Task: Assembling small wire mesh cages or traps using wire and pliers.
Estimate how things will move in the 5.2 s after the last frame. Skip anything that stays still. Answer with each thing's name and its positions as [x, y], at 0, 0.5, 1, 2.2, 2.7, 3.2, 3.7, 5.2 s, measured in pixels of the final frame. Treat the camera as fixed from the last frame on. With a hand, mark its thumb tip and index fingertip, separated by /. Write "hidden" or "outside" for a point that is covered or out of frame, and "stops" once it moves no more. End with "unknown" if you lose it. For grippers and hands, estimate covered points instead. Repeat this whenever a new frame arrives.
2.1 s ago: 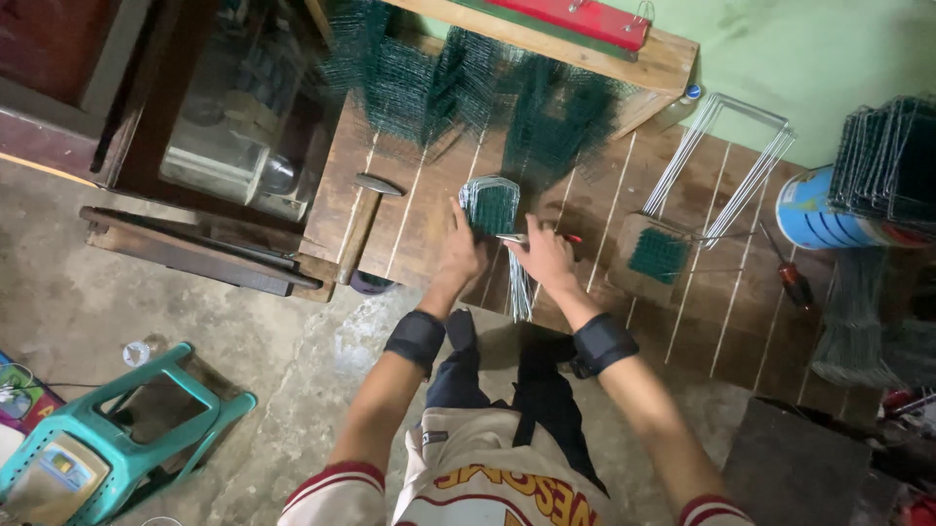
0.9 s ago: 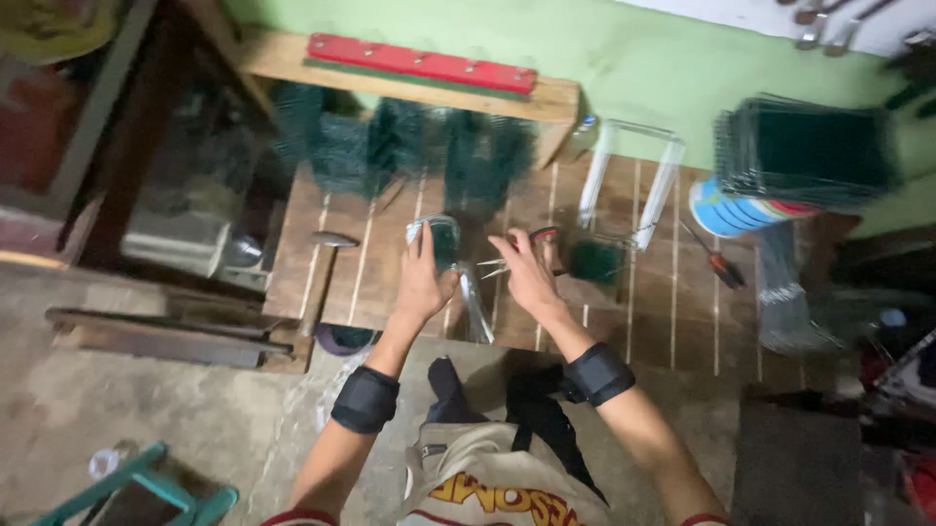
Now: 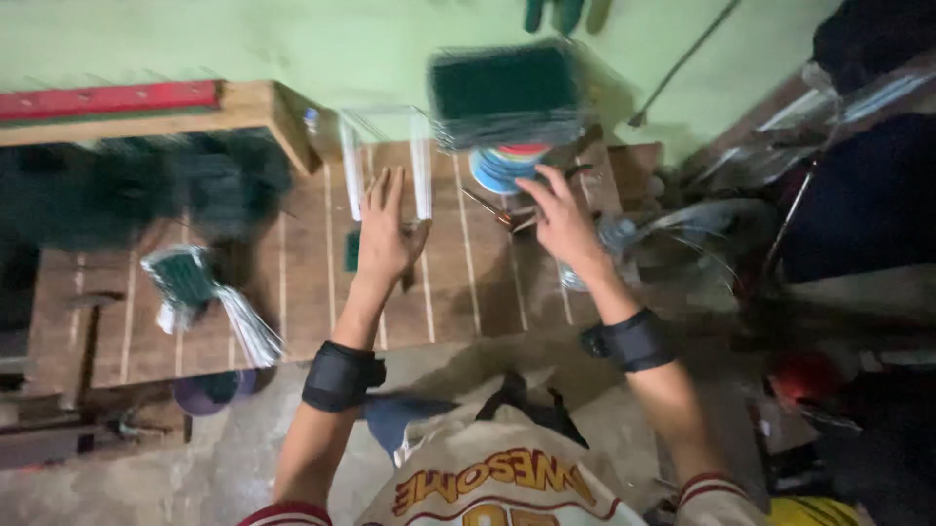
red and black handled pliers: [553, 205] [660, 232] [630, 238] [667, 269] [602, 254] [494, 208] [494, 206] [482, 141]
long bent silver wire: hidden hidden [588, 207] [647, 169] [523, 104] [381, 78] [336, 72] [343, 70]
small green wire mesh square: [355, 251] [355, 251] [355, 251] [355, 251] [355, 251] [355, 251] [455, 189] [420, 109]
left hand: [427, 223]/[398, 168] [552, 239]/[559, 206] [591, 226]/[591, 211] [621, 229]/[620, 217] [521, 176]/[518, 158] [386, 135]/[381, 114] [340, 131]/[337, 111] [340, 132]/[342, 111]
right hand: [545, 214]/[521, 180] [640, 232]/[645, 224] [624, 236]/[617, 226] [645, 261]/[657, 241] [583, 249]/[583, 230] [468, 216]/[481, 181] [470, 220]/[482, 167] [446, 133]/[447, 126]

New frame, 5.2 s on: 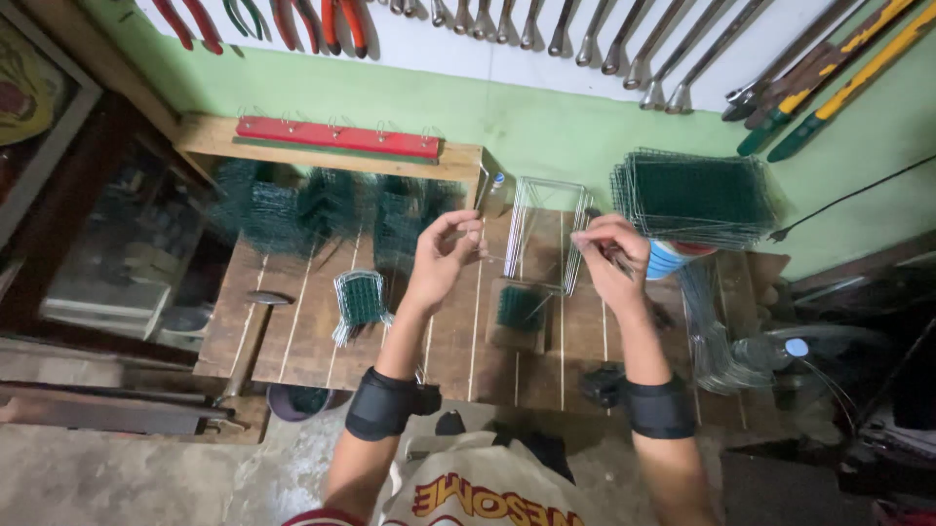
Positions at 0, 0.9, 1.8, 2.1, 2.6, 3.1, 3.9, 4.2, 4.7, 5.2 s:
red and black handled pliers: [614, 253] [616, 256] [584, 263] [591, 272] [589, 278] [585, 278] [579, 275] [577, 272] [572, 273] [568, 273]
long bent silver wire: [484, 183] [515, 200] [530, 180] [542, 186] [554, 188] [549, 189] [527, 202] stops
small green wire mesh square: [589, 234] [551, 237] [551, 230] [555, 245] [553, 246] [552, 248] [527, 251] stops
left hand: [475, 236]/[477, 216] [487, 251]/[500, 233] [523, 253]/[515, 213] [522, 256]/[511, 215] [523, 249]/[505, 214] [527, 249]/[508, 219] [524, 237]/[496, 222] [508, 237]/[494, 218] [507, 237]/[479, 216] [511, 242]/[493, 241]
right hand: [575, 241]/[582, 237] [593, 243]/[613, 218] [571, 235]/[571, 214] [581, 239]/[572, 234] [575, 251]/[570, 241] [573, 249]/[568, 249] [549, 250]/[543, 244] [548, 252]/[542, 246] [545, 251]/[545, 257] [542, 258]/[542, 258]

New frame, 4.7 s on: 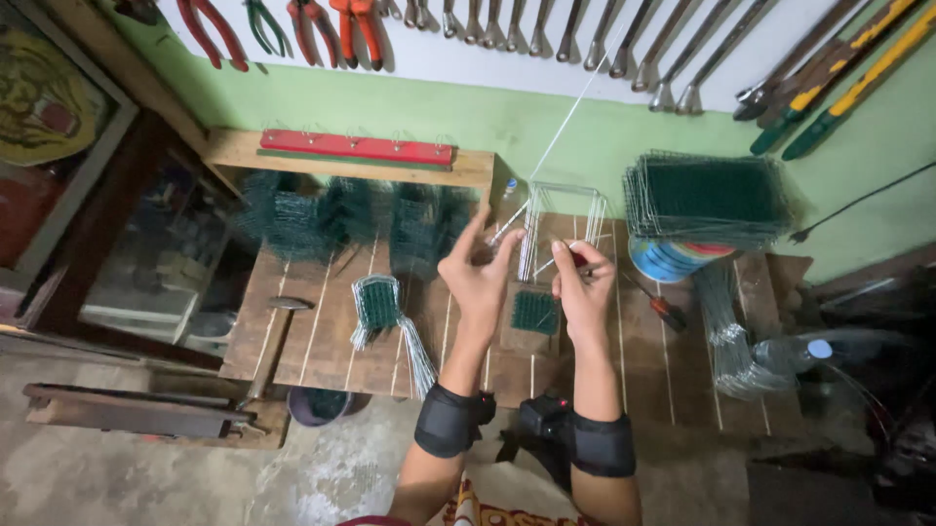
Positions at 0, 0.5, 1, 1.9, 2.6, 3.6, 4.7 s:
red and black handled pliers: [584, 269] [580, 269] [603, 270] [618, 269] [636, 268] [653, 268] [639, 268]
long bent silver wire: [529, 199] [535, 204] [560, 190] [575, 181] [606, 183] [600, 198] [591, 191]
small green wire mesh square: [528, 245] [533, 249] [556, 233] [577, 218] [593, 223] [601, 243] [584, 233]
left hand: [517, 233]/[488, 212] [521, 238]/[503, 237] [548, 249]/[526, 208] [562, 244]/[526, 192] [558, 251]/[552, 215] [565, 270]/[562, 241] [551, 258]/[546, 218]
right hand: [556, 246]/[556, 253] [552, 254]/[553, 255] [581, 246]/[587, 239] [600, 243]/[592, 237] [635, 238]/[630, 240] [651, 237]/[646, 236] [616, 243]/[622, 227]

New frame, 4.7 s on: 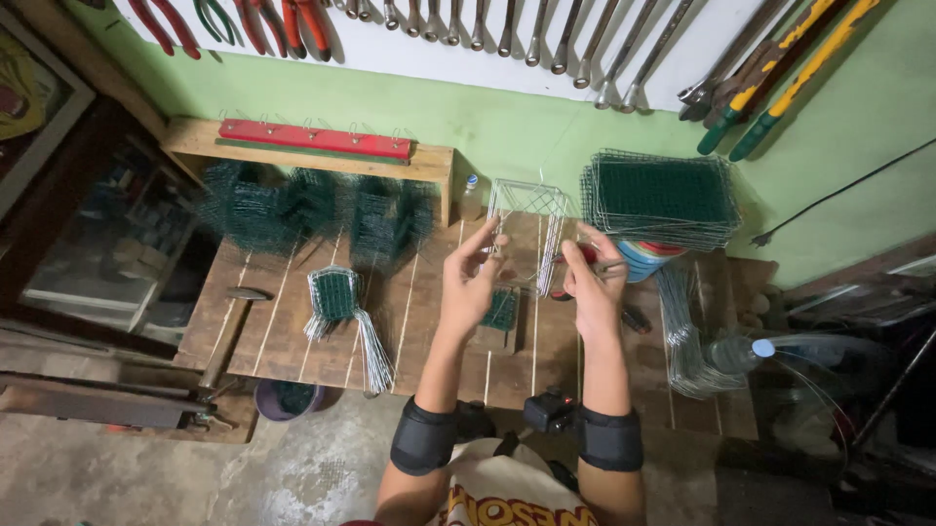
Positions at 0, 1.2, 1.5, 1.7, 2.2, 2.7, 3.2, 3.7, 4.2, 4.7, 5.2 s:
long bent silver wire: [541, 191] [568, 170] [570, 171] [568, 170] [560, 172] [559, 171] [556, 173] [552, 173] [541, 174] stops
small green wire mesh square: [534, 234] [542, 213] [544, 212] [541, 212] [537, 216] [536, 216] [536, 216] [534, 217] [530, 217] stops
left hand: [500, 257]/[496, 217] [515, 240]/[511, 204] [514, 237]/[507, 200] [539, 243]/[500, 192] [526, 241]/[507, 196] [520, 235]/[511, 199] [533, 254]/[515, 196] [533, 258]/[522, 194] [527, 256]/[511, 196] [533, 268]/[509, 197] [530, 265]/[506, 201]
right hand: [566, 244]/[573, 229] [584, 232]/[586, 243] [580, 234]/[583, 231] [579, 231]/[583, 226] [586, 236]/[569, 238] [578, 240]/[568, 235] [582, 241]/[568, 233] [581, 242]/[565, 234] [581, 240]/[561, 227] [584, 241]/[574, 238] [579, 241]/[567, 230]

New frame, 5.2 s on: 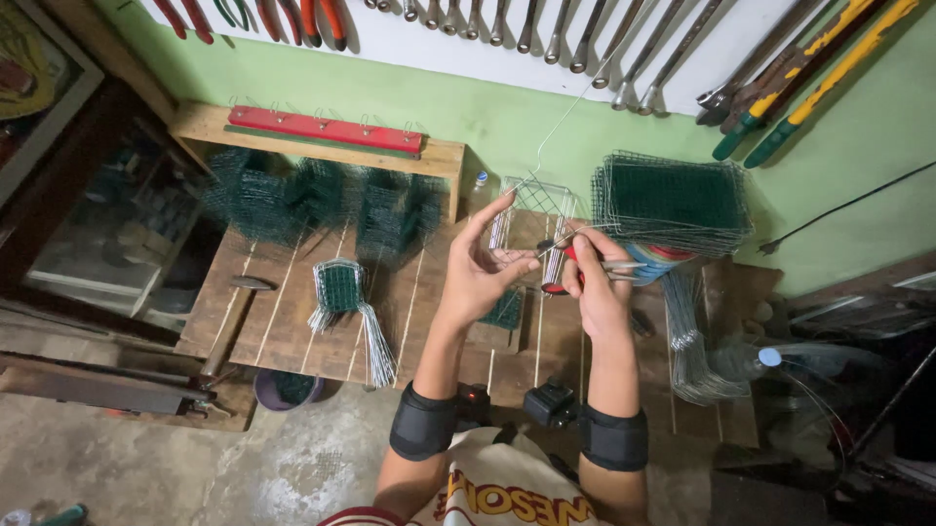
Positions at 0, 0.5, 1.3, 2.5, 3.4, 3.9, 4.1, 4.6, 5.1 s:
red and black handled pliers: [586, 267] [592, 267] [611, 275] [613, 281] [591, 271] [593, 265] [584, 261] [578, 262] [576, 263]
long bent silver wire: [537, 169] [535, 173] [549, 200] [553, 189] [532, 178] [521, 174] stops
small green wire mesh square: [529, 218] [528, 222] [535, 244] [538, 238] [529, 231] [525, 229] stops
left hand: [531, 262]/[508, 196] [531, 264]/[511, 199] [528, 290]/[523, 213] [533, 288]/[522, 214] [532, 272]/[515, 202] [525, 268]/[507, 205] stops
right hand: [581, 239]/[568, 227] [577, 245]/[567, 229] [582, 268]/[578, 258] [585, 270]/[584, 265] [562, 259]/[562, 266] [571, 255]/[578, 267] [568, 251]/[576, 249] [566, 251]/[565, 255] [565, 250]/[562, 262]

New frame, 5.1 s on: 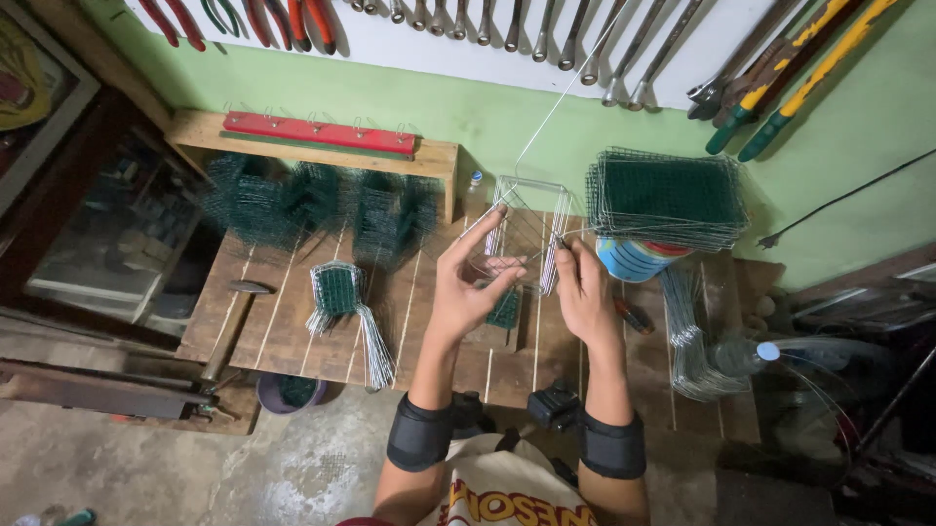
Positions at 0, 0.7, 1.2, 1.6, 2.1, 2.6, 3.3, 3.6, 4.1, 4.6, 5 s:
red and black handled pliers: [573, 263] [583, 267] [591, 257] [592, 256] [573, 278] [552, 281] [538, 286] [533, 281] [578, 246] [572, 246] [567, 251]
long bent silver wire: [516, 181] [522, 184] [533, 199] [543, 221] [527, 182] [531, 195] [484, 181] [485, 174] [487, 159] [477, 165] [470, 168]
small green wire mesh square: [518, 232] [520, 237] [523, 246] [526, 258] [514, 234] [507, 245] [483, 236] [480, 232] [485, 216] [477, 219] [470, 222]
left hand: [519, 270]/[501, 210] [519, 279]/[502, 211] [522, 293]/[513, 217] [515, 293]/[528, 227] [513, 270]/[503, 215] [502, 269]/[500, 226] [475, 276]/[458, 208] [480, 276]/[461, 204] [489, 263]/[469, 192] [482, 262]/[459, 197] [472, 264]/[453, 197]
right hand: [562, 250]/[559, 262] [563, 255]/[569, 255] [572, 267]/[580, 251] [568, 280]/[581, 241] [579, 261]/[572, 249] [563, 250]/[546, 271] [546, 259]/[526, 276] [545, 257]/[525, 262] [552, 236]/[543, 244] [540, 238]/[532, 241] [533, 242]/[525, 243]

